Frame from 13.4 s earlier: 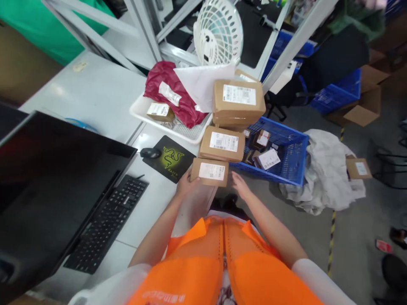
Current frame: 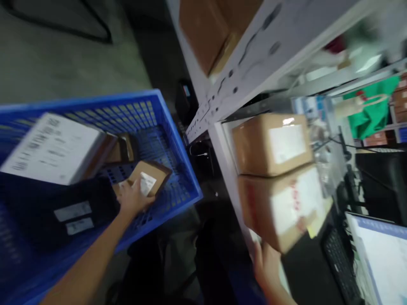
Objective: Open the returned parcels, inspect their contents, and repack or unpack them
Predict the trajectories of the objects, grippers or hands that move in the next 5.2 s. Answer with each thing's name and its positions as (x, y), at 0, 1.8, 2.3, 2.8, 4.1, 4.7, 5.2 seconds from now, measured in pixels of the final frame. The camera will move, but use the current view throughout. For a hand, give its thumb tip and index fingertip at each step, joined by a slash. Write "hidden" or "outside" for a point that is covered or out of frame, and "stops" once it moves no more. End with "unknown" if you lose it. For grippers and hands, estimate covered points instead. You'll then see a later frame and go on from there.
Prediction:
small oblong cardboard box with white label: (148, 180) hidden hidden (389, 127) stops

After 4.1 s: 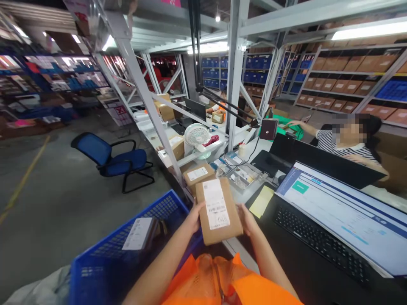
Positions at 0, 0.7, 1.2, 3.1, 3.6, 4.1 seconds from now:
wide flat cardboard box with long label: (218, 209) (218, 206) (212, 201) hidden hidden (187, 185)
white-topped box with large Chinese characters: (139, 234) (139, 234) (139, 234) (136, 235) (132, 239) (126, 242)
left hand: (206, 200)/(203, 193) (192, 212)/(192, 196) (199, 206)/(199, 205) (131, 247)/(138, 245) (128, 252)/(127, 254) (111, 245)/(129, 240)
right hand: (244, 203)/(233, 204) (247, 207)/(241, 202) (246, 210)/(242, 209) unknown

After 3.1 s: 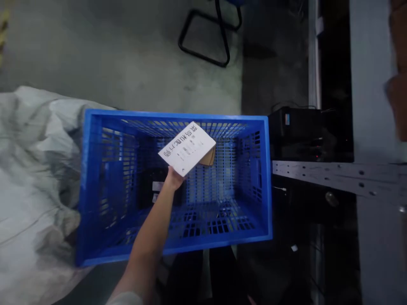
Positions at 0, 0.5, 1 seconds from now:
white-topped box with large Chinese characters: (187, 149) (185, 175) hidden
left hand: (174, 163)/(182, 162) (171, 197)/(168, 187) unknown

